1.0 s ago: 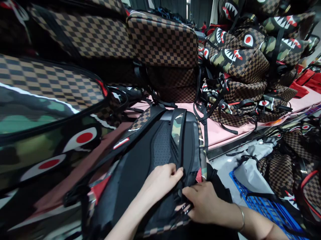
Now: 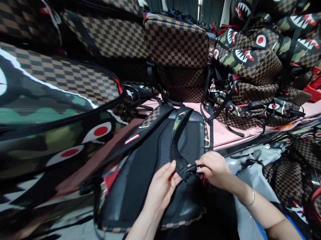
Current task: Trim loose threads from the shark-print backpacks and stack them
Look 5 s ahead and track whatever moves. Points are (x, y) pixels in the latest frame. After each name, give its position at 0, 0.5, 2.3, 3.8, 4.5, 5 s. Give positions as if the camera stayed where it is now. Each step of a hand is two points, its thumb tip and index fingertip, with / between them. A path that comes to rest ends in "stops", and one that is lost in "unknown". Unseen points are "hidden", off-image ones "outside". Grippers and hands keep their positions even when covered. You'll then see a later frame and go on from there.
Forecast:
checkered camo shark-print backpack: (158, 165) (158, 165) (154, 172) stops
small black thread snips: (195, 168) (193, 170) (200, 193) (185, 190) (190, 184) (179, 192)
left hand: (180, 163)/(178, 165) (182, 162)/(179, 166) (187, 208)/(188, 224) (169, 200)/(179, 199) (166, 198)/(171, 191) (167, 202)/(165, 193)
right hand: (198, 167)/(196, 167) (195, 173)/(194, 169) (192, 199)/(188, 199) (190, 191)/(186, 188) (193, 191)/(191, 183) (182, 197)/(181, 191)

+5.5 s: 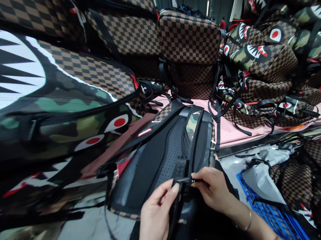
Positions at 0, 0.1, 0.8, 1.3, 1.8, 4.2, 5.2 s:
checkered camo shark-print backpack: (168, 161) (169, 161) (169, 165) (170, 167) (169, 167) (189, 124) (230, 131)
small black thread snips: (191, 180) (194, 176) (214, 154) (214, 157) (211, 160) hidden (244, 110)
left hand: (175, 188)/(174, 183) (165, 182)/(170, 180) (190, 155)/(192, 152) (177, 158)/(175, 177) (136, 147)/(130, 140) (96, 88)/(110, 80) (222, 56)/(211, 78)
right hand: (194, 185)/(192, 181) (198, 180)/(196, 175) (210, 158)/(210, 149) (210, 157)/(210, 157) (206, 160)/(207, 163) (197, 171)/(206, 156) (244, 120)/(245, 115)

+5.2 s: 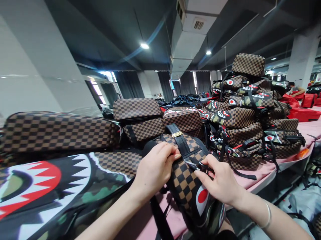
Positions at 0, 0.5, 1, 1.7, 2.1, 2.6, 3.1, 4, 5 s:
checkered camo shark-print backpack: (190, 183) (189, 183) (183, 179) (187, 180) (186, 179) (184, 180) stops
small black thread snips: (198, 167) (197, 168) (208, 167) (203, 147) (203, 147) (200, 144) (188, 155) (187, 146) (189, 155)
left hand: (176, 153)/(176, 160) (160, 143)/(163, 150) unknown
right hand: (198, 174)/(200, 170) (197, 174)/(198, 175) (212, 169)/(208, 157) (206, 148)/(198, 145) (207, 150)/(199, 148) (201, 150)/(200, 142) (182, 157)/(188, 155) (185, 150)/(188, 148) (188, 158)/(192, 156)

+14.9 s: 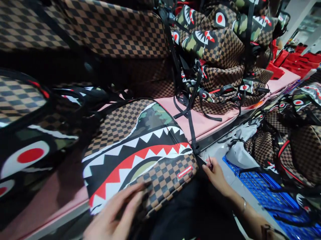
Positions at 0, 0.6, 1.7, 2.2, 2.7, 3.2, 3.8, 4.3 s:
checkered camo shark-print backpack: (138, 159) (141, 161) (148, 158) (147, 159) (145, 161) (141, 165) stops
small black thread snips: (203, 162) (207, 174) (207, 177) (201, 174) (197, 181) (184, 185) (204, 167) (201, 162)
right hand: (205, 166)/(205, 163) (207, 179)/(208, 174) (205, 178)/(206, 179) (198, 177)/(200, 175) (204, 183)/(196, 192) (187, 184)/(182, 196) (204, 174)/(201, 169) (204, 164)/(200, 161)

